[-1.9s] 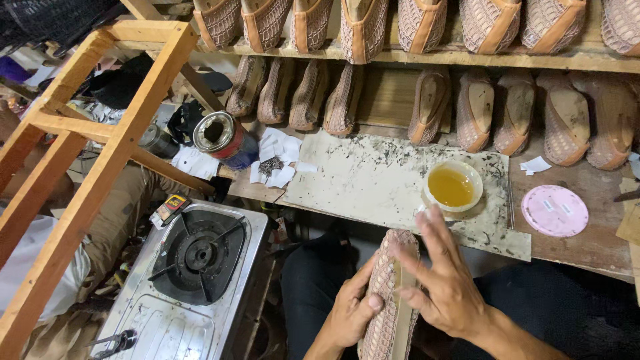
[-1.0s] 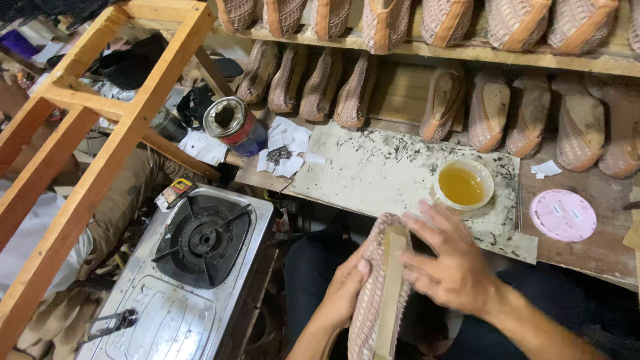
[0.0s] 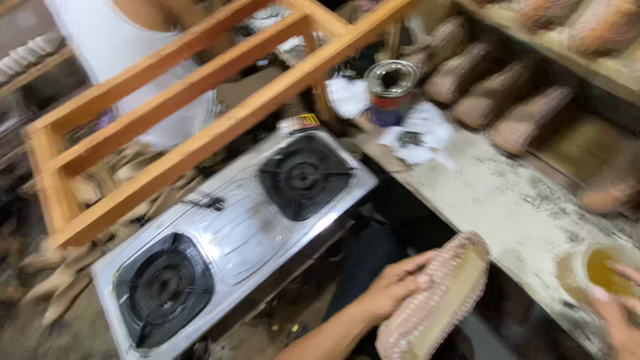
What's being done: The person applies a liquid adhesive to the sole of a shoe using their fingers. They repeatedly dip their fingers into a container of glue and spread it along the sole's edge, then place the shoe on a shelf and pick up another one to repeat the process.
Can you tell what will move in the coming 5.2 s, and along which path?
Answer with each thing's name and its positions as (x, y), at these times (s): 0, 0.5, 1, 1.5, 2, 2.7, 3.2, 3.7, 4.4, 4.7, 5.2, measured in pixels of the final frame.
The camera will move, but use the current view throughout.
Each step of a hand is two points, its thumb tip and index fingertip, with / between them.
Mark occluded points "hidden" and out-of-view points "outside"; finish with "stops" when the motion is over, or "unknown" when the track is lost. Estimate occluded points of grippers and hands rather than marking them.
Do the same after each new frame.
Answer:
pink woven shoe on a last: (440, 298) (499, 322) (493, 321) (480, 320) (496, 308) (535, 325) (530, 332) (518, 318) (531, 310) (539, 315) (523, 302)
left hand: (429, 280)/(441, 256) (490, 304)/(501, 273) (489, 299)/(499, 275) (481, 292)/(490, 274) (485, 287)/(492, 269) (521, 312)/(529, 282) (516, 321)/(527, 290) (506, 307)/(512, 276) (515, 305)/(518, 267) (523, 310)/(526, 271) (505, 291)/(516, 265)

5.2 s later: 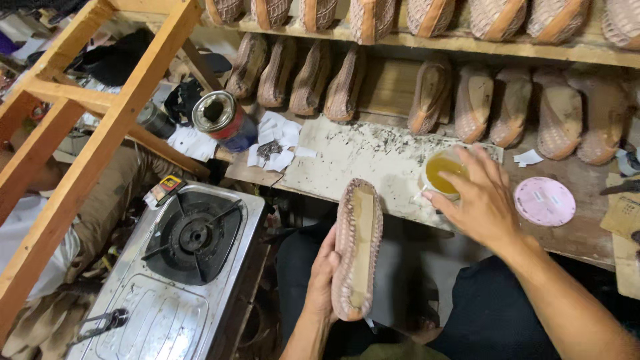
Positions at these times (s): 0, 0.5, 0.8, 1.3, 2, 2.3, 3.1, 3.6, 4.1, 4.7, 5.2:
pink woven shoe on a last: (357, 250) (374, 241) (384, 240) (373, 237) (373, 233) (382, 231) (377, 248) (368, 246) (363, 243) (348, 254) (375, 260)
left hand: (331, 254)/(348, 221) (357, 252)/(357, 215) (366, 251)/(366, 212) (355, 245)/(355, 210) (352, 238)/(357, 206) (362, 236)/(365, 206) (358, 244)/(367, 218) (347, 238)/(366, 214) (343, 253)/(345, 217) (328, 261)/(335, 219) (371, 283)/(351, 222)
right hand: (426, 201)/(435, 177) (420, 246)/(413, 241) (393, 279)/(381, 251) (394, 292)/(384, 272) (438, 217)/(437, 223) (382, 308)/(369, 277) (379, 323)/(365, 306) (372, 319)/(361, 302) (375, 321)/(360, 298) (413, 202)/(418, 184) (426, 200)/(422, 207)

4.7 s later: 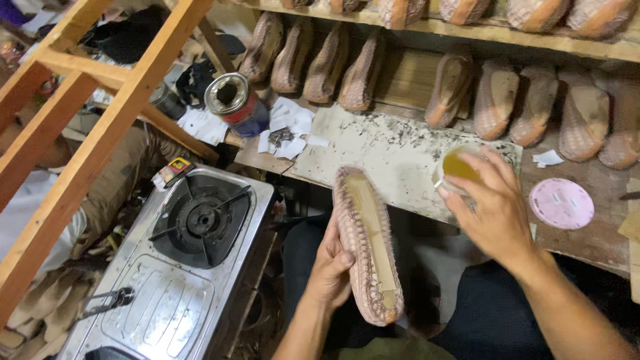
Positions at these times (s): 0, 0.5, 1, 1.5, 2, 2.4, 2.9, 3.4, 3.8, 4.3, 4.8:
pink woven shoe on a last: (367, 246) (394, 253) (403, 260) (357, 252) (381, 235) (395, 233) (398, 243) (399, 250) (392, 244) (387, 241) (375, 242)
left hand: (348, 252)/(354, 209) (390, 276)/(370, 214) (402, 289)/(387, 221) (321, 235)/(365, 214) (350, 224)/(370, 199) (369, 225)/(384, 199) (371, 228)/(392, 207) (369, 229)/(396, 213) (371, 236)/(381, 205) (362, 229)/(377, 202) (349, 231)/(362, 207)
right hand: (438, 196)/(443, 177) (453, 194)/(446, 202) (406, 254)/(394, 230) (448, 184)/(462, 159) (446, 203)/(445, 205) (385, 301)/(375, 262) (389, 309)/(373, 284) (390, 329)/(375, 306) (395, 326)/(380, 301) (384, 314)/(371, 289) (443, 193)/(458, 164)

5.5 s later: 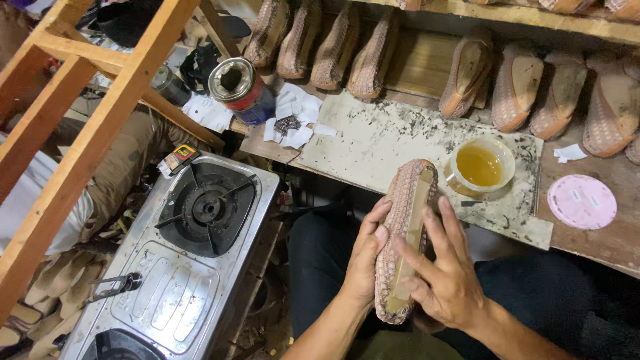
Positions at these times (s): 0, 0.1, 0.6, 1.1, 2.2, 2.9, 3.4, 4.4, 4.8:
pink woven shoe on a last: (405, 241) (403, 240) (404, 244) (393, 251) (407, 248) (399, 252) (393, 249) (407, 255) (408, 257)
left hand: (380, 229)/(391, 204) (380, 230)/(390, 204) (377, 238)/(389, 208) (370, 242)/(381, 212) (386, 244)/(395, 211) (379, 239)/(390, 213) (372, 228)/(382, 210) (379, 239)/(402, 213) (384, 246)/(401, 218)
right hand: (401, 285)/(392, 252) (399, 295)/(387, 270) (410, 271)/(400, 252) (463, 197)/(483, 169) (408, 295)/(396, 273) (406, 294)/(391, 271) (388, 311)/(375, 289) (455, 242)/(449, 208) (430, 246)/(426, 218)

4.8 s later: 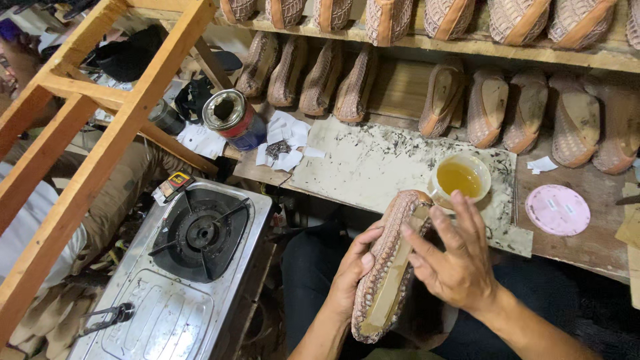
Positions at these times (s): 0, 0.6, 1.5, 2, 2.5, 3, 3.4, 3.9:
pink woven shoe on a last: (391, 266) (393, 263) (387, 264) (385, 262) (379, 267) (362, 267) (367, 270) (386, 268)
left hand: (368, 256)/(384, 231) (374, 266)/(385, 237) (370, 260)/(382, 233) (368, 266)/(379, 236) (351, 255)/(374, 229) (331, 247)/(364, 223) (336, 258)/(360, 228) (353, 255)/(379, 226)
right hand: (410, 255)/(404, 228) (437, 231)/(432, 209) (410, 246)/(404, 226) (430, 226)/(426, 207) (421, 232)/(413, 210) (420, 228)/(415, 215) (444, 204)/(463, 188) (416, 260)/(395, 240)

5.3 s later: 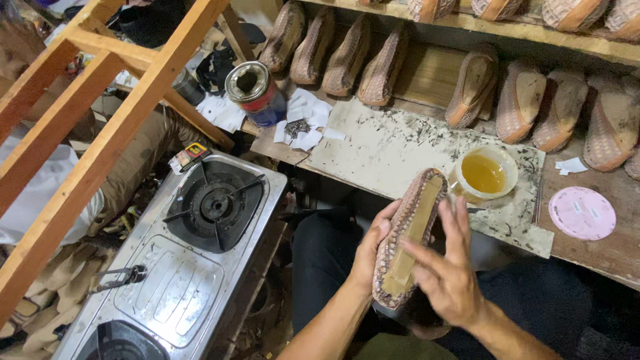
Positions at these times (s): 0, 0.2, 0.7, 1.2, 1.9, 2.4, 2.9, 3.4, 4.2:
pink woven shoe on a last: (410, 238) (408, 238) (409, 242) (404, 239) (403, 237) (399, 242) (373, 245) (387, 173) (406, 54)
left hand: (384, 222)/(404, 201) (384, 220)/(402, 201) (385, 217)/(408, 203) (379, 215)/(401, 200) (381, 223)/(392, 199) (368, 221)/(394, 201) (327, 218)/(385, 231) (327, 208)/(338, 198) (336, 214)/(337, 206)
right hand: (411, 275)/(396, 251) (399, 299)/(384, 272) (396, 311)/(384, 285) (398, 326)/(385, 297) (399, 306)/(387, 277) (410, 298)/(396, 270) (442, 287)/(437, 209) (417, 205)/(431, 170) (397, 54)/(451, 45)

